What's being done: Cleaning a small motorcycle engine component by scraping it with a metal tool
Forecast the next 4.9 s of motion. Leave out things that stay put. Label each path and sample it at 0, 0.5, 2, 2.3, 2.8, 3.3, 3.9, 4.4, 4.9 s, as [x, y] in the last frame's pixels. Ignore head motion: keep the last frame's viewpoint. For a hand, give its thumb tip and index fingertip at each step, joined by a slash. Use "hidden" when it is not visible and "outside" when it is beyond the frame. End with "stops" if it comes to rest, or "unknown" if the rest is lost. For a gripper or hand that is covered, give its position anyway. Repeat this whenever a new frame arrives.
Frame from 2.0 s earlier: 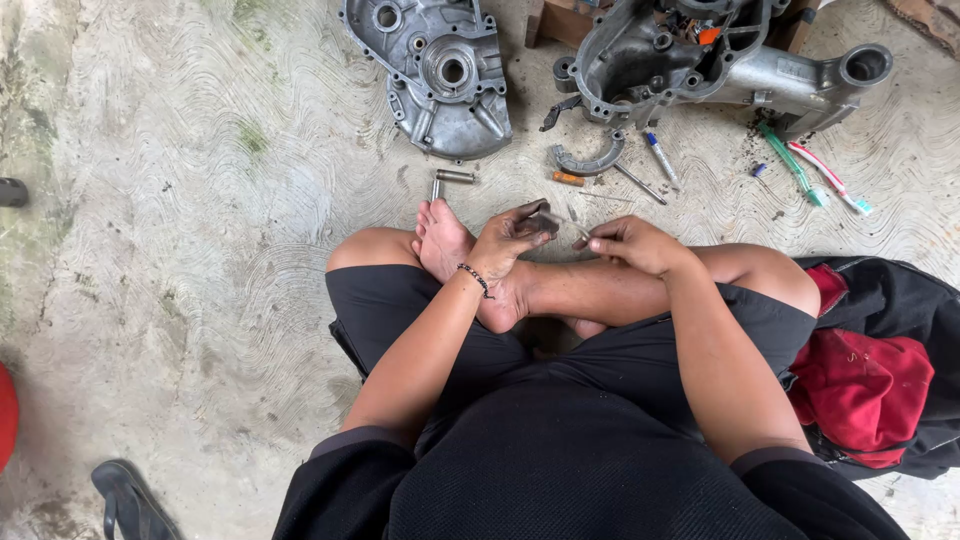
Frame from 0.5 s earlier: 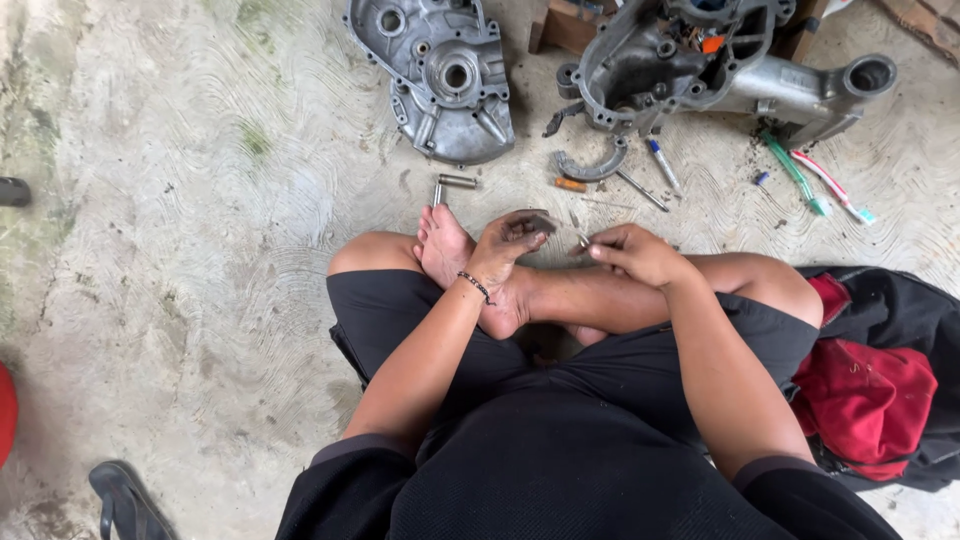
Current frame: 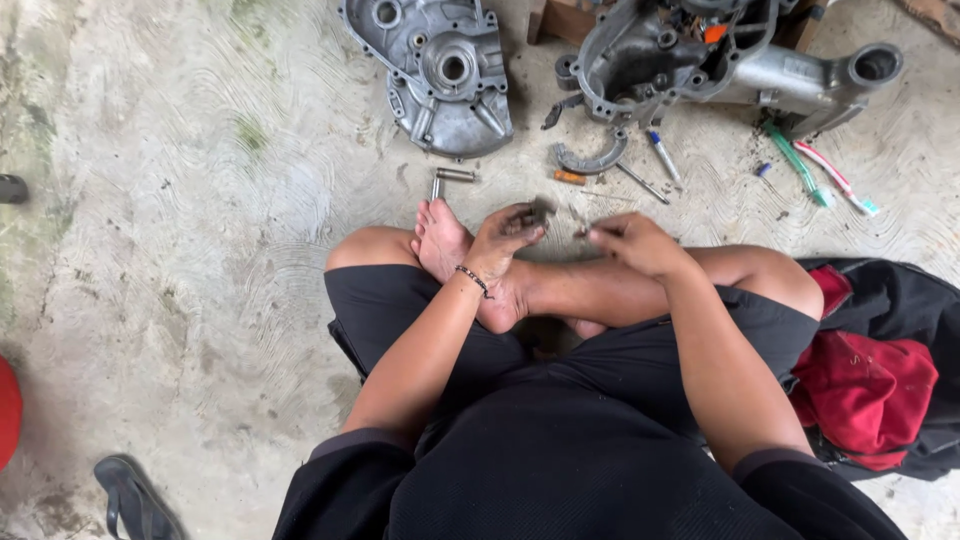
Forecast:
small wire brush: [571, 224] [572, 230] [566, 220] [567, 210] [618, 198] [613, 196] [608, 193] [581, 209] [576, 213]
right hand: [588, 232]/[586, 238] [586, 249]/[577, 249] [584, 239]/[585, 253] [590, 232]/[585, 239] [620, 216]/[640, 219] [641, 245]/[657, 237] [633, 205]/[624, 213] [602, 216]/[597, 233] [595, 216]/[601, 248]

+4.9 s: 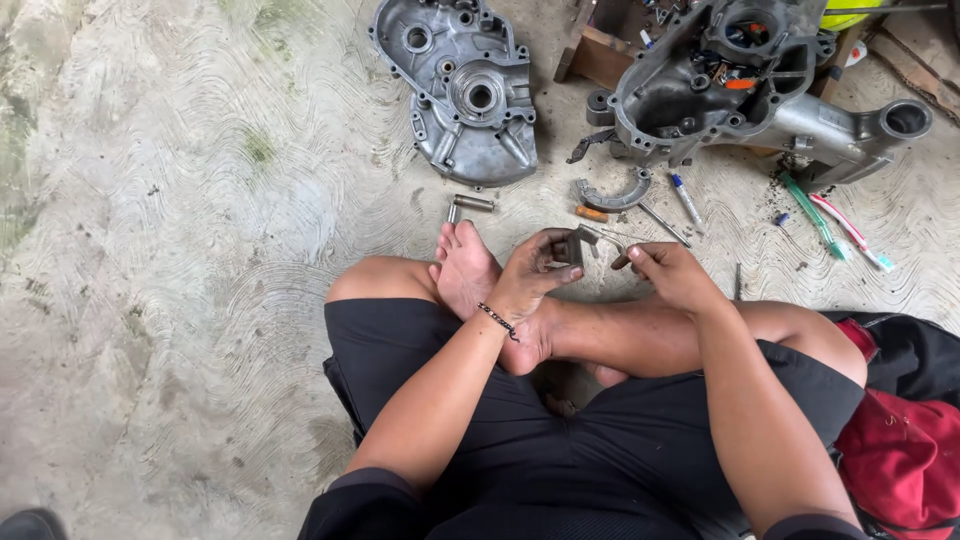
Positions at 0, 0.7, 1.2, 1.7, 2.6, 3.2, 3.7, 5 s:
right hand: [632, 247]/[637, 281] [631, 248]/[618, 275] [627, 253]/[621, 282] [628, 250]/[631, 280] [632, 247]/[632, 272] [610, 280]/[608, 283] [604, 279]/[610, 273] [614, 273]/[617, 273]

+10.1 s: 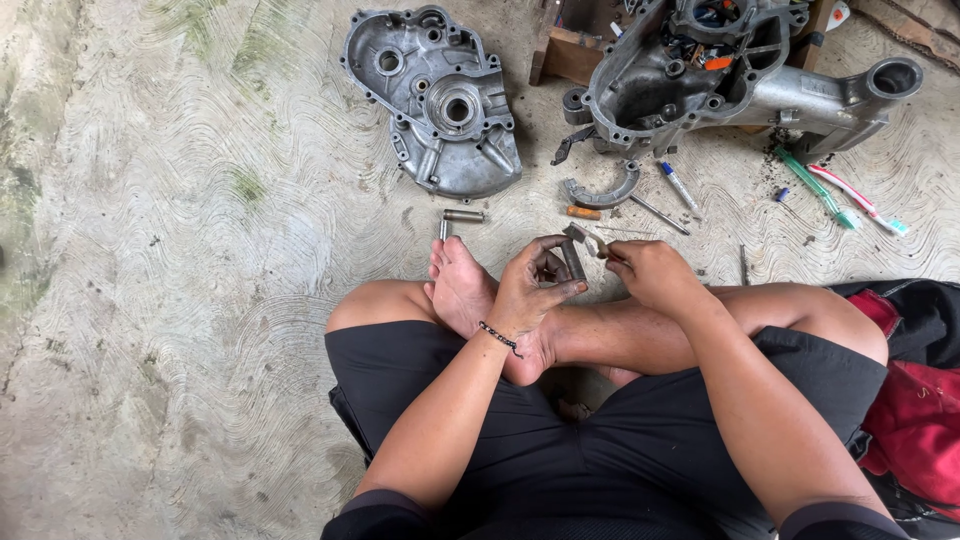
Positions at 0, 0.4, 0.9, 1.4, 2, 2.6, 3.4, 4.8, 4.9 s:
small wire brush: [595, 241] [597, 253] [594, 253] [600, 268] [594, 247] [597, 270] [592, 252] [592, 269] [590, 271]
right hand: [608, 267]/[615, 264] [605, 272]/[607, 270] [610, 269]/[605, 263] [605, 277]/[602, 270] [605, 277]/[612, 274] [601, 279]/[604, 274] [599, 280]/[598, 276] [595, 291]/[591, 289] [593, 295]/[592, 295]

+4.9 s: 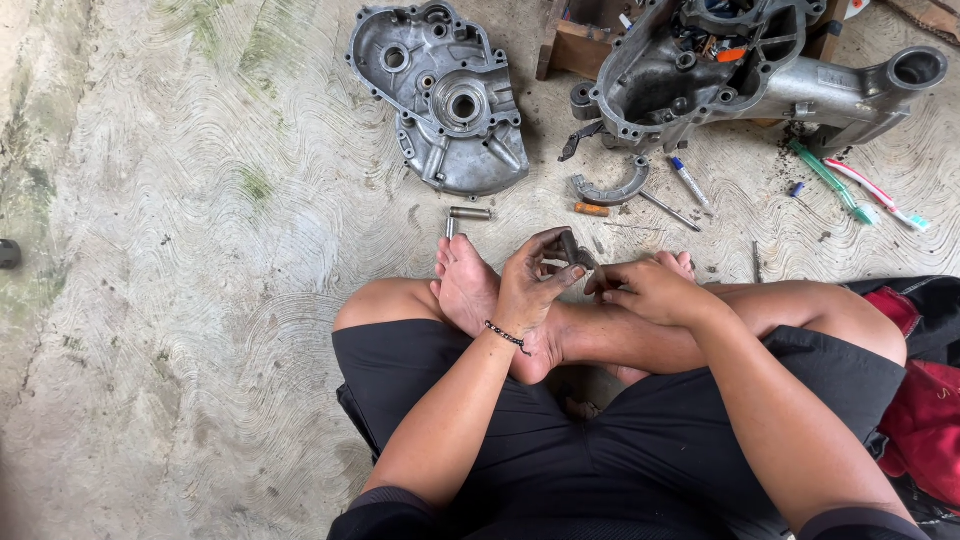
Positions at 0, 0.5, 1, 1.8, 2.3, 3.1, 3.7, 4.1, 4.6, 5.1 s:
small dark metal engine part: [569, 249] [592, 271] [585, 271] [569, 258] stops
small wire brush: [597, 270] [600, 236] [603, 237] [608, 250] [601, 259] [606, 239] [607, 239] [611, 260] [614, 252] [612, 240]
left hand: [586, 269]/[566, 229] [608, 297]/[585, 242] [603, 296]/[585, 242] [590, 281]/[566, 238] [583, 275]/[565, 238] [586, 276]/[567, 238] stops
right hand: [601, 294]/[599, 294] [601, 264]/[597, 282] [591, 273]/[593, 275] [624, 247]/[626, 271] [612, 253]/[618, 289] [625, 241]/[624, 270] [626, 236]/[629, 270] [619, 254]/[617, 281] [627, 248]/[627, 274] [625, 237]/[629, 271]

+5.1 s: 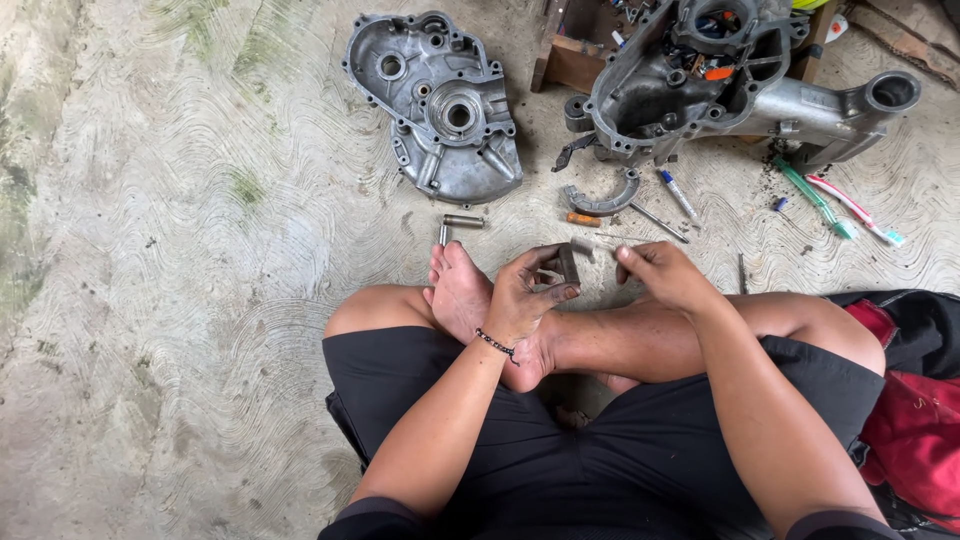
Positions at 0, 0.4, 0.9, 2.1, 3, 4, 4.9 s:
small wire brush: [605, 251] [602, 269] [600, 277] [598, 251] [599, 279] [600, 260] [595, 277]
right hand: [618, 248]/[621, 282] [612, 269]/[606, 288] [602, 278]/[599, 302] [613, 254]/[611, 279] [607, 281]/[604, 299] [613, 260]/[614, 283] [599, 273]/[601, 301]

